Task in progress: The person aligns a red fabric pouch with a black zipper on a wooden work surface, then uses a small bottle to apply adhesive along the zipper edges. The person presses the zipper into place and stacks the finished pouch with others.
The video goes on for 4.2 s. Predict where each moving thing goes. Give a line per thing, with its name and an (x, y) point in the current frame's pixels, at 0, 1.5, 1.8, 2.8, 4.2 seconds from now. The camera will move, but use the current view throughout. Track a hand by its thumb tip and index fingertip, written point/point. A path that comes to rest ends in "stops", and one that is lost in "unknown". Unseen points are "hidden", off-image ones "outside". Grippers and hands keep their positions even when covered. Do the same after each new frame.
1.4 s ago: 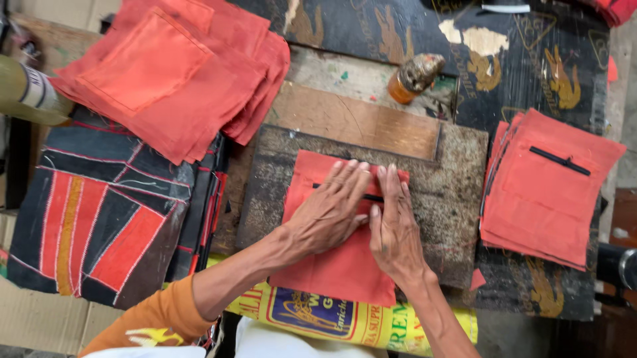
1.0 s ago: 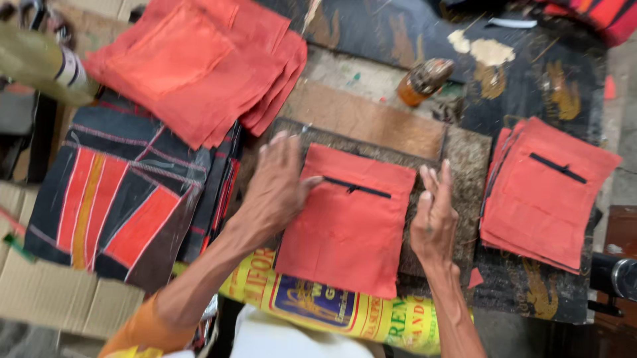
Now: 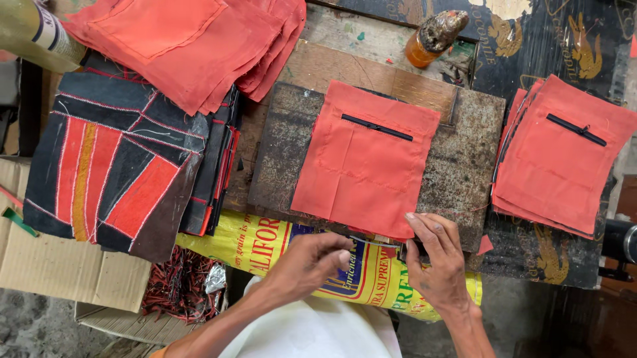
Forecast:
left hand: (344, 255)/(349, 247) (379, 236)/(373, 243) (370, 223)/(371, 218) (355, 220)/(364, 230) (356, 216)/(363, 232)
right hand: (411, 240)/(410, 214) (419, 226)/(417, 185) (401, 207)/(404, 184) (395, 122)/(395, 104) (361, 136)/(386, 89)

